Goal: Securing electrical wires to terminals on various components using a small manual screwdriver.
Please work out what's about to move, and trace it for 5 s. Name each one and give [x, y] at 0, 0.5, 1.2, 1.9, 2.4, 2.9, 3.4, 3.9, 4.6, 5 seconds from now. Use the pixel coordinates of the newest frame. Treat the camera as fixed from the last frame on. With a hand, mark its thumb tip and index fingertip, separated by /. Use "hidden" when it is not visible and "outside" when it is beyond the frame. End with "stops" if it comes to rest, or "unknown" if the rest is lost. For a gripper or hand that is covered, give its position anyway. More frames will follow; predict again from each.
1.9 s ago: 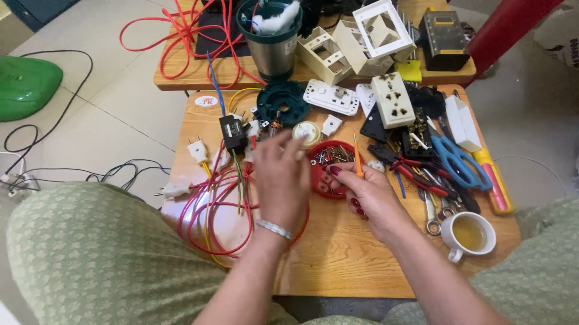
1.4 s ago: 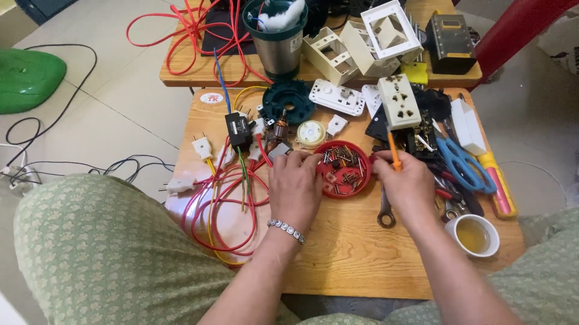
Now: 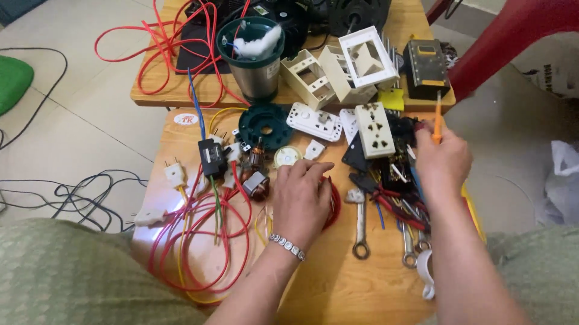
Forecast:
small orange screwdriver: [438, 124] [440, 135] [452, 135] [359, 167] [363, 164] [358, 172] [345, 172] [328, 184] [326, 186] [336, 196]
black circuit breaker without wires: [410, 129] [418, 148] [399, 156] [324, 174] [328, 171] [340, 176] [312, 145] [308, 145] [313, 147] [322, 150]
left hand: [325, 183]/[333, 168] [331, 189]/[338, 171] [339, 181]/[335, 161] [295, 158]/[325, 162] [306, 162]/[320, 156] [332, 167]/[332, 160] [299, 150]/[302, 141] [292, 152]/[296, 146] [297, 153]/[300, 144] [306, 153]/[307, 145]
right hand: [422, 131]/[427, 133] [428, 142]/[429, 137] [418, 135]/[421, 141] [336, 173]/[340, 156] [341, 164]/[346, 169] [325, 195]/[347, 141] [343, 190]/[337, 166] [340, 199]/[329, 180] [334, 197]/[325, 183] [335, 192]/[324, 183]

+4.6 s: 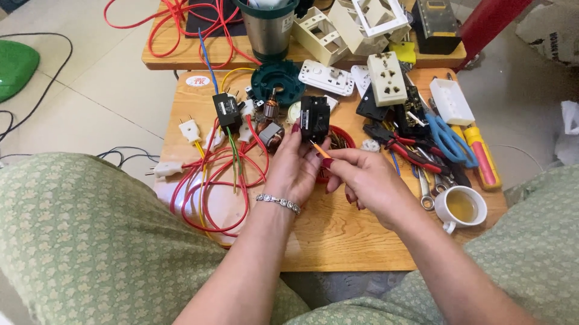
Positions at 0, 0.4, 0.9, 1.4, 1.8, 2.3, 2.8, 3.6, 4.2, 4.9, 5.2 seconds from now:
small orange screwdriver: [327, 159] [338, 169] [333, 163] stops
black circuit breaker without wires: [314, 118] [322, 121] [325, 125] [324, 126] [324, 124] [319, 123] stops
left hand: [297, 128]/[300, 120] [307, 127]/[308, 121] [314, 129]/[311, 118] stops

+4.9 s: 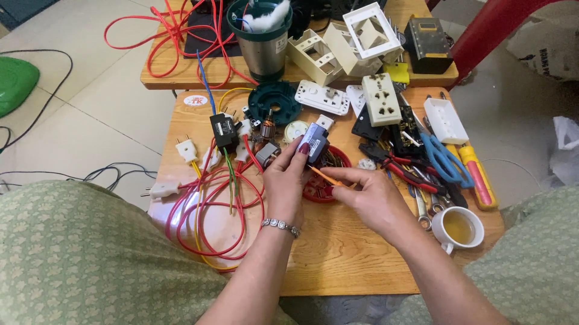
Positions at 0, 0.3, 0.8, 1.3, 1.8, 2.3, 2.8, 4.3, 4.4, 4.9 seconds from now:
small orange screwdriver: [330, 180] [330, 180] [331, 178] [389, 150] [331, 167] [323, 169] [327, 171] [333, 173] stops
black circuit breaker without wires: [313, 144] [313, 144] [314, 142] [293, 131] [290, 131] [303, 136] [305, 135] [302, 132] [300, 131] [308, 132]
left hand: [307, 147]/[300, 138] [306, 147]/[300, 138] [304, 145]/[299, 135] [280, 134]/[285, 133] [278, 135]/[288, 140] [291, 138]/[299, 140] [293, 140]/[298, 132] [287, 138]/[298, 136] [284, 137]/[296, 137] [292, 137]/[303, 138]
right hand: [337, 195]/[326, 174] [336, 195]/[325, 173] [336, 194]/[326, 172] [377, 169]/[378, 161] [345, 189]/[333, 159] [341, 185]/[327, 169] [342, 176]/[330, 172] stops

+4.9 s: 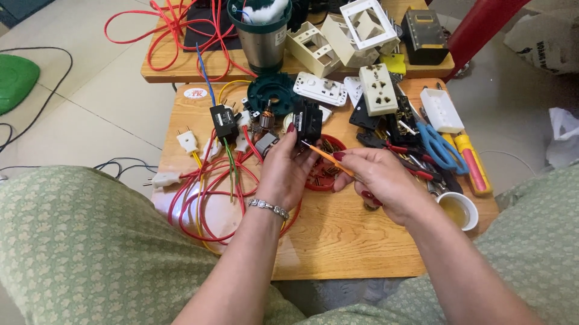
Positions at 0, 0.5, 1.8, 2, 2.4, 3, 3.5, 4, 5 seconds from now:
small orange screwdriver: [333, 161] [331, 162] [332, 164] [334, 166] [388, 147] [401, 143] [465, 114] [466, 98] [425, 97]
red and black pliers: [394, 151] [394, 151] [394, 151] [394, 151] [394, 151] [381, 149] [423, 103] [425, 89] [400, 94]
left hand: [291, 127]/[302, 128] [303, 133]/[306, 127] [307, 133]/[306, 126] [311, 135]/[308, 127] [298, 132]/[294, 126] [300, 136]/[298, 126] stops
right hand: [343, 160]/[331, 163] [348, 166]/[335, 166] [347, 172]/[336, 168] [346, 182]/[339, 165] [385, 167]/[392, 154] [400, 165]/[400, 152] [448, 133]/[449, 129] [445, 115]/[453, 111] [417, 111]/[421, 98]

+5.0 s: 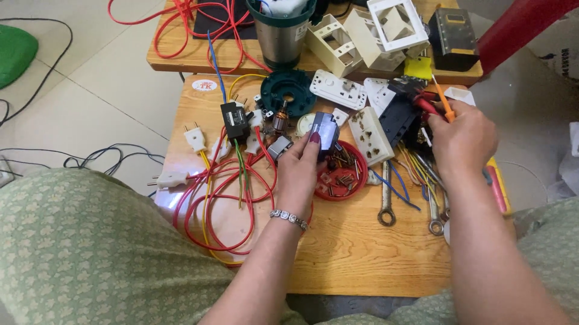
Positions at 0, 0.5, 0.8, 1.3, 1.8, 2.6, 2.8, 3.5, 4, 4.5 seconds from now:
small orange screwdriver: [445, 104] [439, 111] [414, 148] [398, 166] [407, 171] [395, 175] [405, 168] [405, 172] [427, 172] [426, 179]
short blue wire: [400, 180] [400, 180] [400, 180] [400, 180] [400, 180] [400, 180] [400, 180] [404, 186] [417, 203] [409, 223]
bent blue wire: [395, 190] [395, 190] [395, 190] [395, 190] [395, 190] [397, 212] stops
right hand: [436, 118]/[440, 105] [436, 119]/[437, 118] [405, 169]/[404, 159] [386, 188]/[389, 181] [400, 196]/[401, 193] [383, 202]/[392, 191] [400, 185]/[407, 178] [407, 191]/[411, 184] [422, 193]/[416, 192] [418, 198]/[414, 202]

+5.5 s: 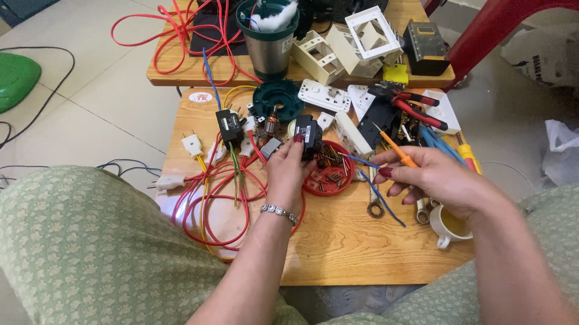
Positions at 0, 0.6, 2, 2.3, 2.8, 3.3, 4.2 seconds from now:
small orange screwdriver: [399, 152] [391, 153] [388, 141] [381, 147] [356, 155] stops
short blue wire: [364, 162] [354, 163] [355, 146] [347, 151] [324, 159] stops
left hand: [298, 143]/[307, 138] [298, 143]/[306, 139] [296, 139]/[305, 137] [293, 135]/[305, 136] [290, 135]/[300, 140] [293, 135]/[306, 140] [304, 130]/[310, 135]
right hand: [391, 173]/[375, 164] [374, 168]/[369, 171] [368, 156]/[364, 151] [359, 160]/[355, 160] [337, 170]/[334, 170] stops

